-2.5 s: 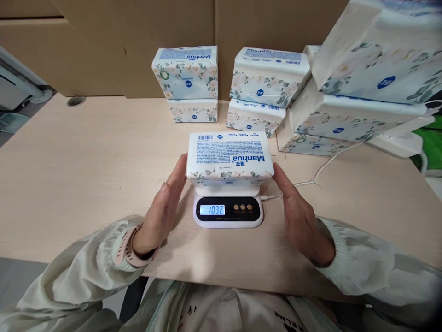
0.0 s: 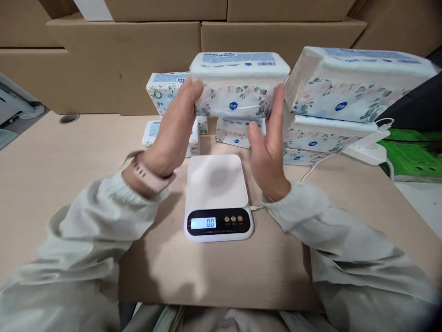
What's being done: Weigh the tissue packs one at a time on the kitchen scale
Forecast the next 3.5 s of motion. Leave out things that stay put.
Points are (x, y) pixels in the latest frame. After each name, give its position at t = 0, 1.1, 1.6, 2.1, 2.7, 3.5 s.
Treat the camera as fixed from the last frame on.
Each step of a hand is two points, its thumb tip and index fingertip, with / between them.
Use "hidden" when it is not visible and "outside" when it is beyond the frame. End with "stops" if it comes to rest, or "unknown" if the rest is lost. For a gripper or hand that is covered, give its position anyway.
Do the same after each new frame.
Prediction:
floral Manhua tissue pack: (238, 85) (217, 172) stops
left hand: (199, 88)/(226, 76) (171, 203)/(169, 169) (169, 202)/(168, 169) (175, 207)/(170, 170) (174, 207)/(171, 172) (176, 210)/(177, 172)
right hand: (253, 128)/(276, 82) (276, 201)/(269, 177) unknown

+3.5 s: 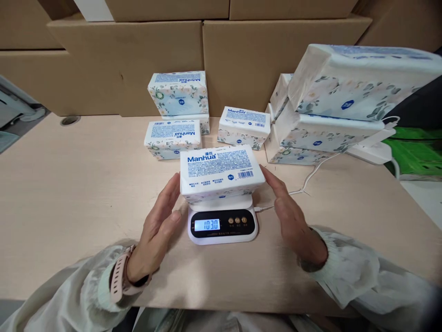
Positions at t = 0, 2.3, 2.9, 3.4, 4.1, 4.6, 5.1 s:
floral Manhua tissue pack: (244, 127) (240, 122) (223, 171) stops
right hand: (268, 201)/(262, 169) (253, 126)/(263, 112) (250, 226)/(263, 183) (264, 220)/(274, 179) (267, 214)/(271, 176) (266, 214)/(269, 177) (263, 210)/(267, 175)

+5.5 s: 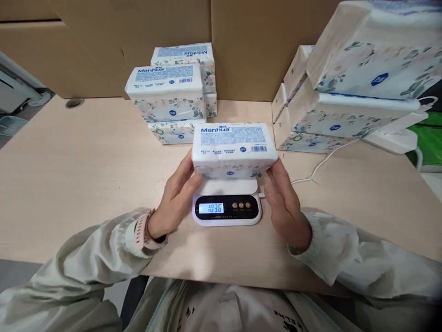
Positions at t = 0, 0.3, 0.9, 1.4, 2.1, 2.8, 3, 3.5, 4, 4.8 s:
floral Manhua tissue pack: (234, 149) (251, 118) (248, 117) (247, 99) stops
floral Manhua tissue pack: (378, 51) (378, 51) (378, 51) (313, 96) (239, 147) (229, 154) stops
left hand: (204, 173)/(215, 147) (232, 125)/(242, 117) (238, 124)/(236, 137) unknown
right hand: (263, 186)/(272, 148) (268, 143)/(284, 111) (259, 130)/(247, 133) unknown

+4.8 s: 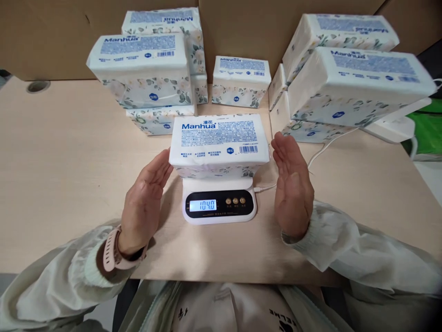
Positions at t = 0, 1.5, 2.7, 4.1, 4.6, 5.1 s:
floral Manhua tissue pack: (219, 146) (219, 146) (219, 146) (254, 48) (256, 41) (256, 41)
floral Manhua tissue pack: (357, 88) (357, 88) (357, 88) (357, 88) (357, 88) (320, 106)
right hand: (287, 178)/(287, 140) (283, 186)/(276, 147) (283, 184)/(273, 152) (251, 87)/(275, 60) (313, 146)/(373, 102) (337, 153)/(359, 104)

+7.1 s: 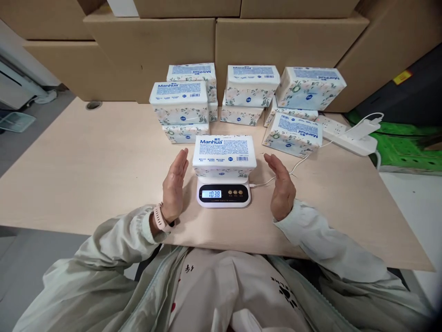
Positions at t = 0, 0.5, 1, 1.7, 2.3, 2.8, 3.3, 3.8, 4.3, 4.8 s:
floral Manhua tissue pack: (224, 156) (224, 156) (224, 156) (233, 133) (242, 122) (238, 117) stops
floral Manhua tissue pack: (294, 135) (294, 135) (294, 135) (294, 135) (294, 135) (294, 135) (302, 120) (229, 155) stops
left hand: (172, 170)/(184, 151) (170, 169)/(184, 152) (173, 169)/(185, 153) (207, 143)/(212, 128) (236, 122)/(233, 116) (288, 110)/(296, 110) unknown
right hand: (280, 182)/(270, 157) (281, 178)/(265, 158) (267, 181)/(258, 162) (258, 149)/(256, 133) (251, 139)/(259, 120) (321, 138)/(335, 125) (331, 152)/(343, 126) (262, 177)/(264, 150) (280, 171)/(268, 158) (281, 171)/(264, 161)

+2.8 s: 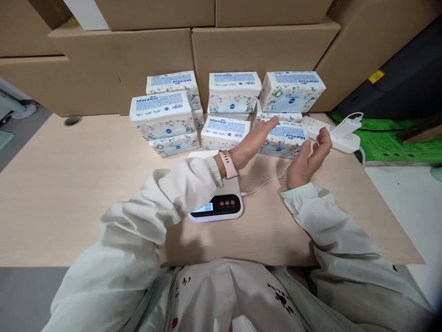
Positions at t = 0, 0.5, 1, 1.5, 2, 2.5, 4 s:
floral Manhua tissue pack: (285, 139) (285, 128) (217, 167) (217, 167) (217, 167) (217, 167) (220, 152)
right hand: (306, 142)/(319, 128) (315, 160)/(324, 132) (251, 189)/(251, 161) (268, 180)/(256, 167) (269, 181)/(253, 170) (270, 181)/(251, 172) (252, 179)/(255, 153)

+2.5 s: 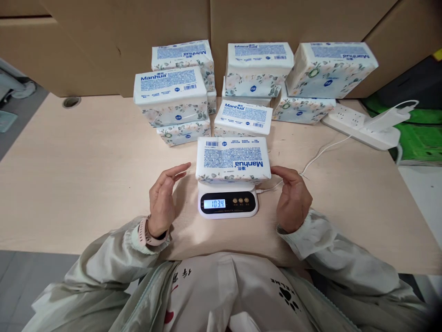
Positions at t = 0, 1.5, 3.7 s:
floral Manhua tissue pack: (233, 161) (244, 146) (258, 105)
floral Manhua tissue pack: (331, 70) (331, 70) (294, 176)
left hand: (171, 175)/(185, 166) (208, 186)/(205, 152) (231, 229)/(231, 176)
right hand: (295, 182)/(272, 169) (276, 179)/(283, 148) (293, 217)/(325, 171)

